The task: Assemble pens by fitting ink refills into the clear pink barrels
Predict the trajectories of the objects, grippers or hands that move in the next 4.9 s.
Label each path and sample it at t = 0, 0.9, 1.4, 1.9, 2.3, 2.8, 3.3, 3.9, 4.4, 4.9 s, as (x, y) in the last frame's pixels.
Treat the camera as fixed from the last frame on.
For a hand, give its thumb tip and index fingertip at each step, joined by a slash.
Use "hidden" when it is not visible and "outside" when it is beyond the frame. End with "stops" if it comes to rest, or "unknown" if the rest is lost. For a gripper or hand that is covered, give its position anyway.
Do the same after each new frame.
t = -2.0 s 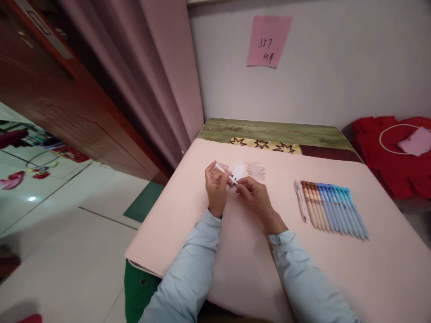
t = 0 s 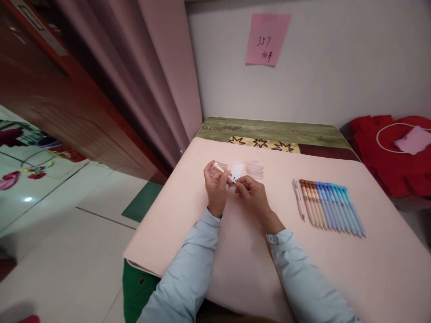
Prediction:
white ink refill: (225, 172) (225, 172) (226, 173) (224, 174) (226, 174) (226, 174) (243, 166) (232, 170) (232, 173) (232, 173)
left hand: (229, 172)/(215, 162) (230, 173)/(213, 161) (228, 173)/(216, 164) (228, 172)/(210, 162) (229, 172)/(216, 165) (229, 173)/(218, 166) (214, 169)/(217, 168) (226, 170)/(227, 169) stops
right hand: (237, 184)/(237, 186) (237, 184)/(237, 187) (237, 184)/(237, 186) (237, 185)/(237, 187) (237, 185)/(238, 186) (239, 184)/(239, 186) (250, 176)/(249, 173) (259, 153)/(258, 154) (252, 144)/(250, 145) (249, 141)/(249, 143)

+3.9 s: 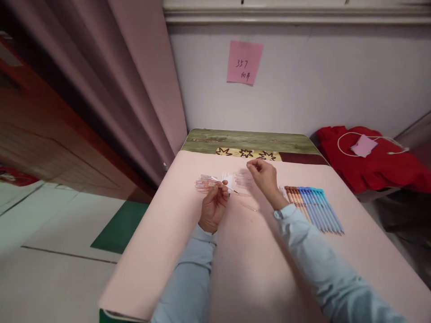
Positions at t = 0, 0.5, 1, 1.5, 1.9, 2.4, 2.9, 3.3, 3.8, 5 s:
white ink refill: (224, 185) (225, 187) (224, 188) (228, 192) (234, 203) (238, 208) (233, 209) (234, 202) (237, 204) (231, 207)
left hand: (219, 186)/(220, 184) (220, 188)/(220, 184) (219, 187)/(220, 184) (222, 188)/(224, 187) (231, 198)/(233, 198) (236, 205)/(237, 206) (223, 205)/(225, 205) (225, 203)/(227, 204) (218, 199)/(220, 200) (228, 203)/(229, 204)
right hand: (249, 166)/(247, 167) (239, 156)/(238, 157) (236, 153)/(237, 155) (237, 197)/(239, 201) (241, 204)/(243, 210) (244, 209)/(249, 216) (241, 208)/(244, 210) (245, 207)/(243, 207) (252, 211)/(251, 214) (242, 212)/(243, 215)

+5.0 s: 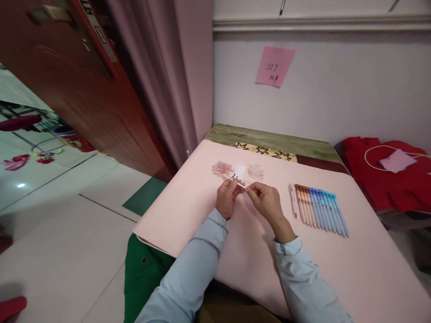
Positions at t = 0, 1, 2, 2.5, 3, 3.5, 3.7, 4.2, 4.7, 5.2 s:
white ink refill: (240, 185) (232, 180) (235, 179) (235, 180) (236, 181) hidden hidden hidden hidden hidden
clear pink lower pen barrel: hidden (256, 193) (254, 183) (253, 184) (251, 185) (246, 185) stops
left hand: (237, 180)/(238, 182) (222, 176)/(225, 175) (221, 173)/(223, 176) (222, 173)/(223, 176) (225, 174)/(226, 176) (232, 177)/(234, 179) stops
right hand: (248, 190)/(249, 194) (261, 192)/(263, 194) (255, 187)/(254, 185) (256, 188)/(254, 186) (254, 188)/(252, 186) (247, 188)/(249, 185) stops

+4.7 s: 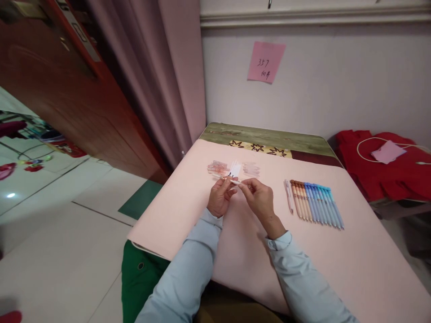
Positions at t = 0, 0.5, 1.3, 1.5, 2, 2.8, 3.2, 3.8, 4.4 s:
clear pink lower pen barrel: (241, 185) (241, 184) (239, 185) (239, 186) (239, 184) (234, 187) stops
left hand: (230, 178)/(231, 179) (229, 178)/(229, 178) (231, 179)/(230, 179) (230, 179)/(231, 179) (233, 181)/(234, 181) (224, 177)/(218, 171) (227, 179)/(219, 170) (227, 179)/(218, 173) (224, 178)/(214, 172)
right hand: (241, 184)/(242, 187) (240, 186)/(244, 183) (237, 187)/(242, 189) (239, 186)/(241, 192) (237, 186)/(240, 187) (237, 189)/(240, 193) (233, 192)/(237, 194) stops

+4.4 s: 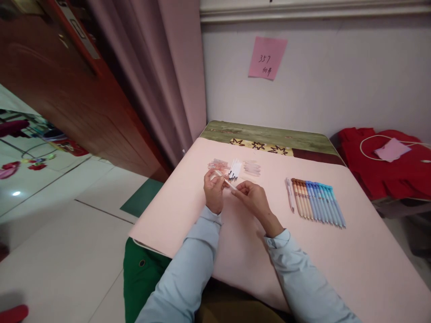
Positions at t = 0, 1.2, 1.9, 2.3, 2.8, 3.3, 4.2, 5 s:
left hand: (224, 176)/(215, 170) (225, 176)/(217, 168) (226, 177)/(219, 169) (227, 176)/(220, 167) (226, 176)/(225, 169) (233, 180)/(227, 166) (234, 181)/(225, 169) (233, 180)/(222, 166)

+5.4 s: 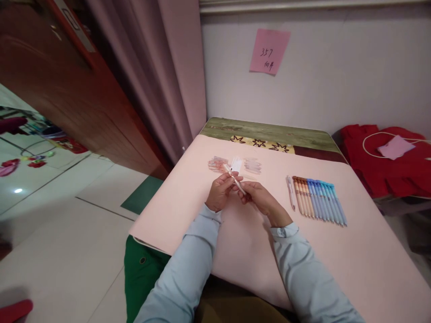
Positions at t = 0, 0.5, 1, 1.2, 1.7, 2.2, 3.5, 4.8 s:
clear pink lower pen barrel: (240, 187) (239, 185) (240, 183) (240, 182) (242, 182) (243, 184) (248, 176) (240, 177)
clear pink upper pen barrel: (228, 171) (226, 172) (224, 173) (224, 173) (225, 174) (226, 175) (226, 175) (218, 173)
left hand: (235, 178)/(236, 174) (235, 179)/(234, 179) (234, 177)/(233, 175) (233, 176)/(232, 175) (233, 177)/(232, 176) (236, 179)/(234, 178) (224, 173)/(224, 174) (225, 173)/(223, 173)
right hand: (239, 183)/(237, 192) (235, 187)/(238, 192) (239, 182)/(241, 189) (240, 181)/(244, 188) (239, 184)/(245, 185) (239, 186)/(244, 187) (254, 175)/(256, 173) (247, 177)/(249, 177)

